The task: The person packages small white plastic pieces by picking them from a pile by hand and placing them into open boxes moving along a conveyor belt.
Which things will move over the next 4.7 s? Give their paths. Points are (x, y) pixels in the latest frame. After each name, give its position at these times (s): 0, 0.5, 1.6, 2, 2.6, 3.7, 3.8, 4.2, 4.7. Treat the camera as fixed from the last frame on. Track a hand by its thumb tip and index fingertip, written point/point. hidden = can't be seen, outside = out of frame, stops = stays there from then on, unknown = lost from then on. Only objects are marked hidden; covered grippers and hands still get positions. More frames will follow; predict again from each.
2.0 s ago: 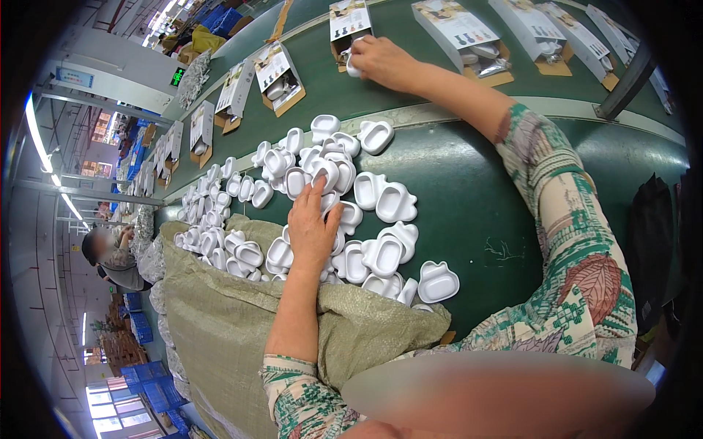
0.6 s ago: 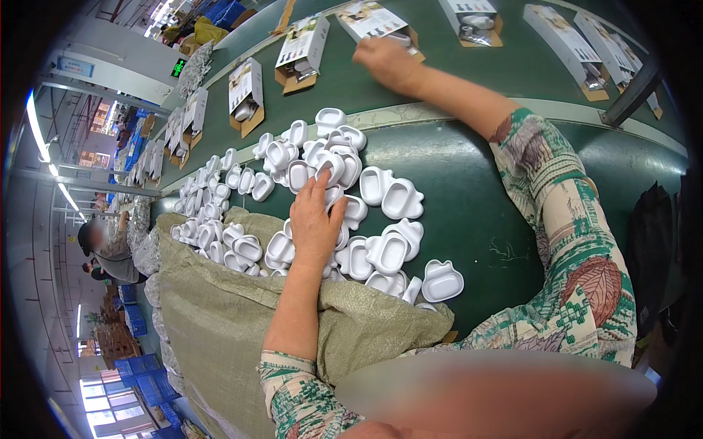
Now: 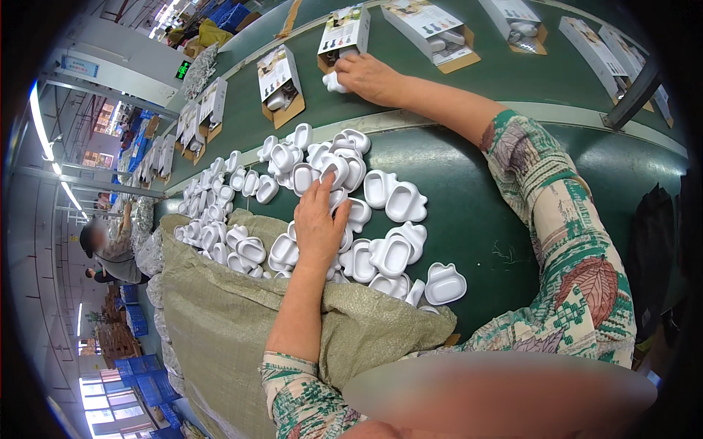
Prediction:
white plastic piece: (335, 81) (385, 41) (385, 41) (385, 41) hidden hidden hidden hidden hidden
white plastic piece: (355, 140) (355, 140) (395, 77) (442, 62) (500, 53) hidden hidden hidden hidden
white plastic piece: hidden hidden (356, 170) (356, 170) (356, 170) (363, 143) (366, 141) (406, 54) (459, 46)
white plastic piece: hidden hidden hidden hidden hidden (340, 169) (340, 169) (362, 150) (371, 149)
left hand: (347, 204)/(328, 175) (348, 204)/(330, 176) (348, 203)/(332, 176) (347, 204)/(331, 177) (348, 201)/(332, 175) (350, 200)/(334, 174) (350, 200)/(334, 175) (362, 183)/(351, 156) (295, 173)/(280, 156)
right hand: (348, 85)/(344, 80) (360, 75)/(353, 67) (410, 82)/(411, 79) (451, 70)/(446, 66) (381, 120)/(372, 114) (380, 153)/(378, 147) (383, 149)/(380, 144) (412, 59)/(410, 53) (383, 162)/(378, 151)

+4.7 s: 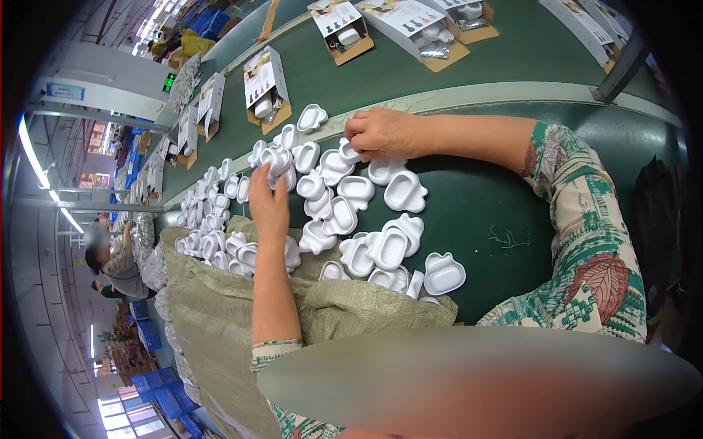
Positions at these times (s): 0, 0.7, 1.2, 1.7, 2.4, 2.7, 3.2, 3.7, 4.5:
white plastic piece: (350, 149) (396, 18) (441, 11) (441, 11) hidden hidden hidden hidden hidden
white plastic piece: (312, 117) (312, 117) (367, 89) (386, 58) (386, 58) (386, 58) hidden hidden hidden
white plastic piece: (384, 170) (384, 170) (384, 170) (384, 170) (392, 142) (397, 139) (361, 44) (401, 19) (478, 13)
white plastic piece: (404, 191) (404, 191) (404, 191) (404, 191) (404, 191) (404, 191) (404, 191) (404, 191) (426, 88)
left hand: (281, 181)/(265, 166) (312, 172)/(291, 155) (313, 169)/(295, 153) (311, 170)/(295, 155) (311, 169)/(296, 155) (311, 168)/(296, 154) (310, 170)/(296, 155) (310, 169)/(297, 154) (325, 160)/(310, 144)
right hand: (365, 161)/(359, 150) (398, 23)/(393, 16) (381, 92)/(376, 86) (390, 46)/(389, 40) (401, 143)/(393, 132) (416, 124)/(404, 127) (375, 52)/(373, 43) (417, 24)/(415, 19) (433, 111)/(425, 102)

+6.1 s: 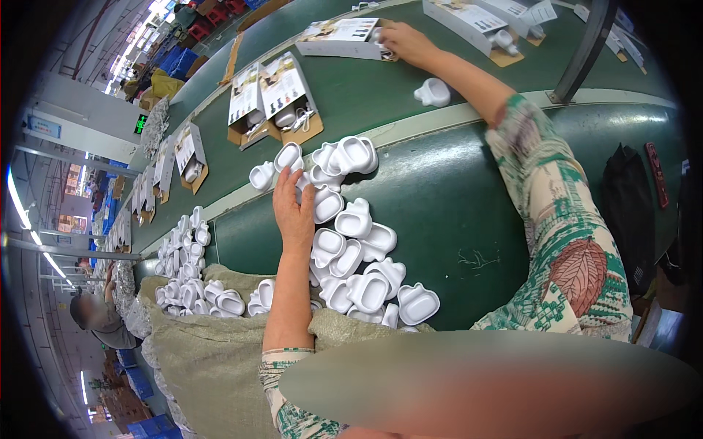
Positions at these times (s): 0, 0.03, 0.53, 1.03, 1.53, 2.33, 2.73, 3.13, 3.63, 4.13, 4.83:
white plastic piece: (381, 38) (379, 39) (424, 35) (424, 35) hidden hidden hidden hidden hidden hidden hidden
white plastic piece: (433, 93) (433, 93) (420, 96) (370, 98) (422, 63) (422, 63) (422, 63) hidden hidden hidden hidden
white plastic piece: (355, 154) (355, 154) (355, 154) (355, 154) (351, 138) (424, 42) (424, 42) hidden hidden hidden hidden
white plastic piece: hidden hidden hidden hidden hidden (364, 135) (350, 101) (366, 71) (417, 48) hidden hidden
white plastic piece: hidden hidden hidden hidden (338, 158) (338, 158) (346, 129) (365, 114) (370, 98) (320, 63) (379, 43)
white plastic piece: (289, 157) (289, 157) (289, 157) (289, 157) (289, 157) (289, 157) (289, 157) (289, 157) (289, 157) (289, 157) (297, 111)
right hand: (380, 46)/(380, 43) (386, 47)/(387, 44) (433, 106)/(434, 98) (369, 120)/(363, 104) (362, 156)/(351, 149) (378, 163)/(370, 149) (364, 115)/(358, 104) (364, 78)/(364, 67) (377, 111)/(377, 105) (323, 59)/(321, 55) (318, 108)/(310, 105)

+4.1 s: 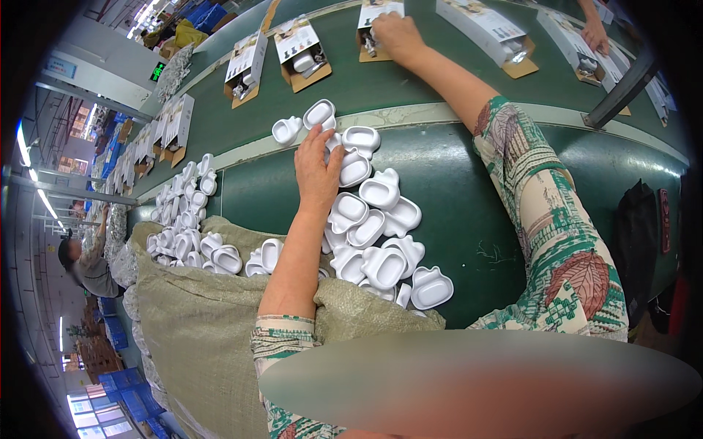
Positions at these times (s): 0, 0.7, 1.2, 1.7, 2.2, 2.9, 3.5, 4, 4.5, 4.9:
white plastic piece: (377, 36) (442, 31) (442, 31) hidden hidden hidden hidden hidden hidden hidden
white plastic piece: (320, 114) (351, 72) (402, 42) (451, 33) hidden hidden hidden hidden hidden hidden
white plastic piece: (287, 130) (287, 130) (287, 130) (287, 130) (287, 130) (287, 130) (477, 86) (410, 68) (467, 72) (467, 72)
white plastic piece: (360, 139) (360, 139) (360, 139) (360, 132) (360, 110) (441, 32) (495, 32) hidden hidden hidden
white plastic piece: hidden hidden hidden hidden (327, 144) (400, 102) (400, 102) (400, 102) (399, 107) (402, 40)
white plastic piece: (432, 288) (432, 288) (432, 288) (432, 288) (386, 197) (380, 196) (380, 196) (379, 180) (367, 158) (367, 158)
right hand: (379, 34)/(378, 30) (368, 76)/(361, 72) (401, 41)/(396, 34) (374, 161)/(364, 154) (379, 118)/(374, 114) (443, 38)/(443, 32) (473, 94)/(479, 89) (411, 81)/(415, 74) (412, 123)/(413, 112) (410, 47)/(411, 40)

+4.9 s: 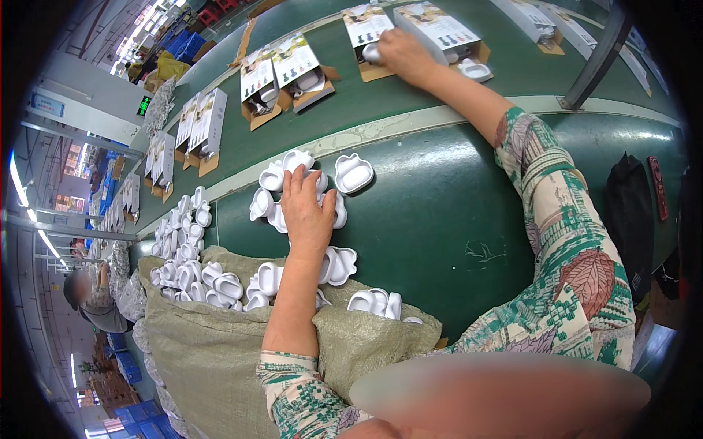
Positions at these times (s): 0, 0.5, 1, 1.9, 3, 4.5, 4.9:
white plastic piece: (373, 52) (421, 43) (421, 43) hidden hidden hidden hidden
white plastic piece: (354, 173) (342, 169) (387, 55) (465, 47) hidden hidden hidden
white plastic piece: (298, 162) (298, 162) (298, 162) (398, 79) hidden hidden hidden
white plastic piece: hidden (272, 176) (272, 176) (272, 176) (377, 136) hidden hidden
white plastic piece: hidden hidden hidden (334, 219) (371, 217) hidden (373, 195)
left hand: (329, 195)/(316, 174) (333, 195)/(322, 172) (328, 189)/(308, 163) (270, 188)/(245, 181) (367, 196)/(365, 156) (386, 62)/(381, 55) (309, 133)/(304, 126)
right hand: (383, 57)/(383, 50) (365, 176)/(360, 166) (392, 53)/(390, 46) (397, 89)/(395, 78) (393, 152)/(388, 143) (466, 38)/(464, 32) (397, 117)/(388, 112)

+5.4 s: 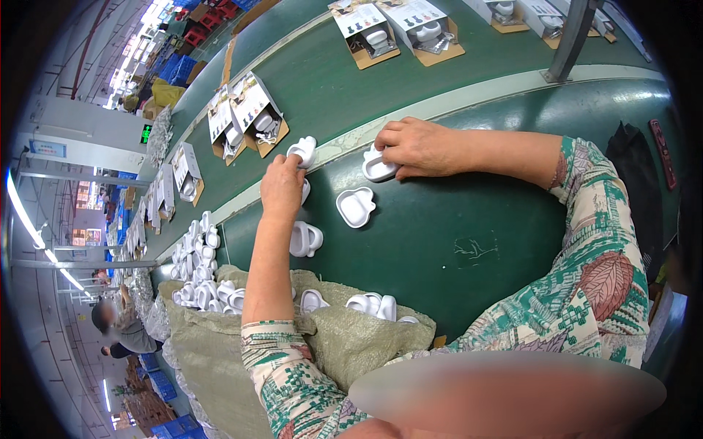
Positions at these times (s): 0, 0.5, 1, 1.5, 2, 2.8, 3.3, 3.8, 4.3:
white plastic piece: (302, 151) (305, 100) (325, 81) (325, 81) (325, 81) hidden hidden hidden hidden
white plastic piece: (379, 164) (411, 25) (452, 17) hidden hidden hidden hidden hidden hidden
white plastic piece: (301, 191) (301, 191) (301, 191) (304, 195) (267, 122) (300, 100) hidden hidden hidden
white plastic piece: (355, 206) (355, 206) (355, 206) (355, 183) (356, 166) (402, 36) hidden hidden hidden
white plastic piece: (304, 238) (304, 238) (304, 238) (304, 238) (304, 238) (304, 238) (304, 238) (309, 234) (304, 158)
green woven sack: (218, 360) (218, 360) (218, 360) (218, 360) (218, 360) (218, 360) (250, 422) (218, 401) (209, 376)
left hand: (303, 171)/(298, 162) (303, 111)/(297, 107) (304, 131)/(293, 128) (311, 201)/(303, 193) (269, 132)/(264, 131) (254, 250)/(245, 240) (218, 366)/(211, 368) (206, 343)/(203, 345) (221, 308)/(213, 298)
right hand: (396, 173)/(391, 160) (416, 31)/(413, 26) (386, 135)/(373, 126) (380, 191)/(373, 186) (375, 172)/(372, 168) (413, 35)/(412, 29) (352, 215)/(329, 212) (327, 237)/(319, 232) (324, 163)/(317, 162)

